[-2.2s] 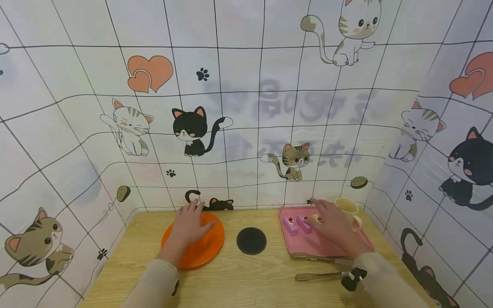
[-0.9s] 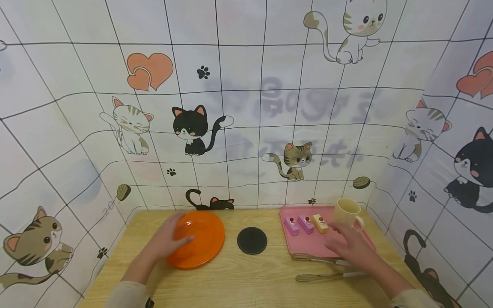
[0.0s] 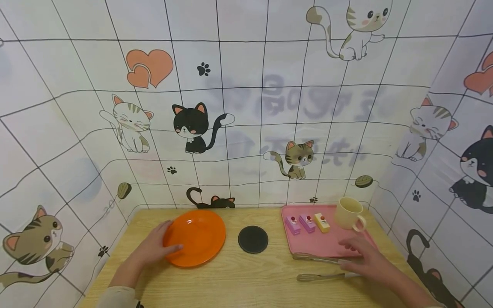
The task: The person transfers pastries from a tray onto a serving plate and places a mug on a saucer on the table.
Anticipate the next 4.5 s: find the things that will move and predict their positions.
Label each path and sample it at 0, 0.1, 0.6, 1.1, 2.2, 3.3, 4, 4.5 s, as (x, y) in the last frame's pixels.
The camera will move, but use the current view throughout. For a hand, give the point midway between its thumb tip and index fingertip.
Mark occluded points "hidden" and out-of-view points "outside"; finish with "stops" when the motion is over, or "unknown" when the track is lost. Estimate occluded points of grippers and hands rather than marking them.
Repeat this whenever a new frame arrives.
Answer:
metal tongs: (331, 268) (331, 268) (331, 268) (331, 268) (329, 266) (327, 242) (318, 239) (315, 237)
left hand: (181, 234) (181, 235) (181, 241) (181, 244) unknown
right hand: (342, 254) (343, 257) (346, 266) (345, 269) (345, 271) (339, 254) (332, 252) (329, 252)

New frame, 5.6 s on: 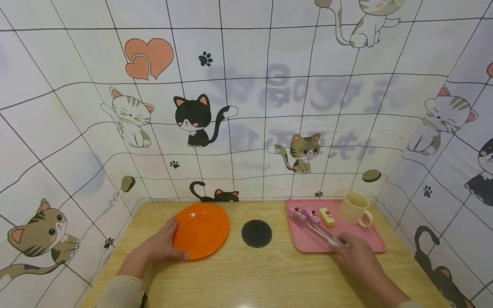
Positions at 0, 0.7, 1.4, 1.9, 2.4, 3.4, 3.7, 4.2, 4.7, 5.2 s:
metal tongs: (320, 231) (302, 222) (276, 218) (256, 215) (242, 216) (224, 217) (222, 217) (221, 219) (221, 219) (226, 217)
pink cake slice: (298, 215) (279, 208) (257, 206) (236, 205) (221, 207) (206, 212) (204, 214) stops
right hand: (334, 246) (316, 235) (295, 231) (274, 227) (258, 227) (240, 227) (238, 227) (238, 229) (239, 228) (243, 227)

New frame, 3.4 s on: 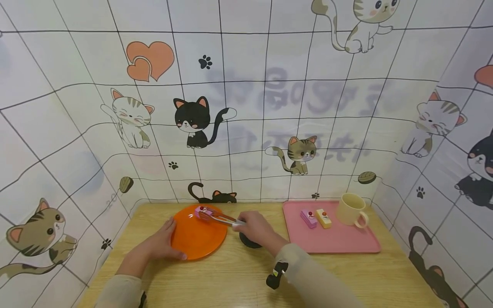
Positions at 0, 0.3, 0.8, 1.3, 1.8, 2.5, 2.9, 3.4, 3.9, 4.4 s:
metal tongs: (222, 218) (220, 218) (219, 220) (220, 220) (224, 218) (240, 219) (253, 219) (273, 219) (292, 218) (310, 220)
right hand: (238, 228) (236, 228) (236, 230) (237, 229) (240, 228) (257, 229) (270, 229) (290, 231) (306, 231) (324, 233)

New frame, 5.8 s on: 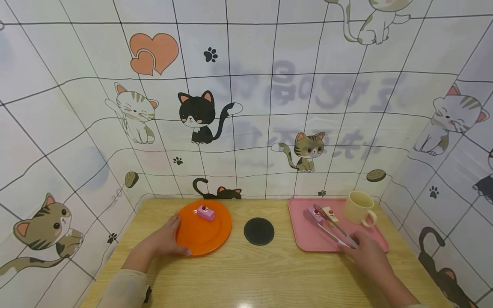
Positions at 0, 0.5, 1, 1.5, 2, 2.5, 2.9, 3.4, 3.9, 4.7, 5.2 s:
metal tongs: (332, 228) (330, 230) (328, 228) (316, 225) (299, 222) (282, 220) (268, 220) (251, 223) (234, 223) (219, 224) (213, 222)
pink cake slice: (316, 215) (314, 215) (311, 213) (298, 210) (282, 210) (265, 209) (249, 211) (232, 216) (216, 218) (201, 219) (196, 218)
right hand: (347, 244) (345, 246) (344, 244) (330, 240) (316, 237) (300, 233) (287, 232) (268, 235) (252, 234) (236, 232) (230, 231)

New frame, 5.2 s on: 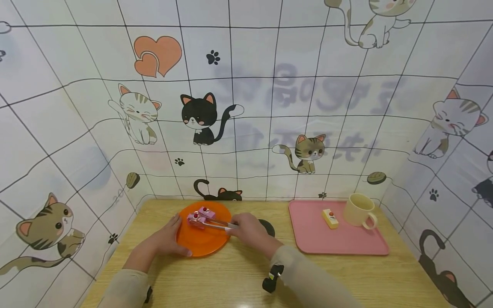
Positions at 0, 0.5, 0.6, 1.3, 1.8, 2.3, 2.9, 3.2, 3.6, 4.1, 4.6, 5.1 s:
metal tongs: (213, 223) (210, 223) (209, 223) (209, 225) (212, 225) (216, 222) (232, 221) (241, 220) (254, 222) (275, 218) (302, 220) (320, 223)
right hand: (231, 232) (228, 231) (227, 232) (227, 233) (229, 231) (233, 229) (249, 230) (257, 231) (269, 230) (291, 228) (316, 230) (334, 236)

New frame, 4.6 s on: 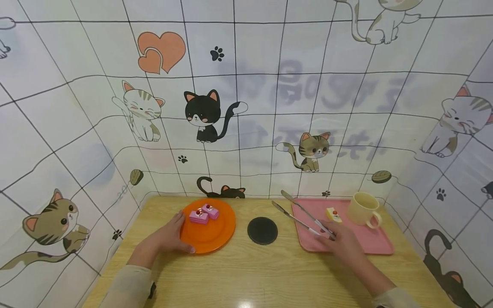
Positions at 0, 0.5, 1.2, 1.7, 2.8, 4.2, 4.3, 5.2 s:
metal tongs: (306, 218) (323, 221) (341, 227) (349, 228) (349, 233) (340, 229) (337, 227) (307, 222)
yellow cake slice: (334, 216) (334, 216) (334, 216) (334, 216) (334, 216) (324, 211) (321, 211) (290, 207)
right hand: (320, 229) (337, 235) (353, 240) (361, 242) (363, 250) (355, 244) (353, 243) (324, 236)

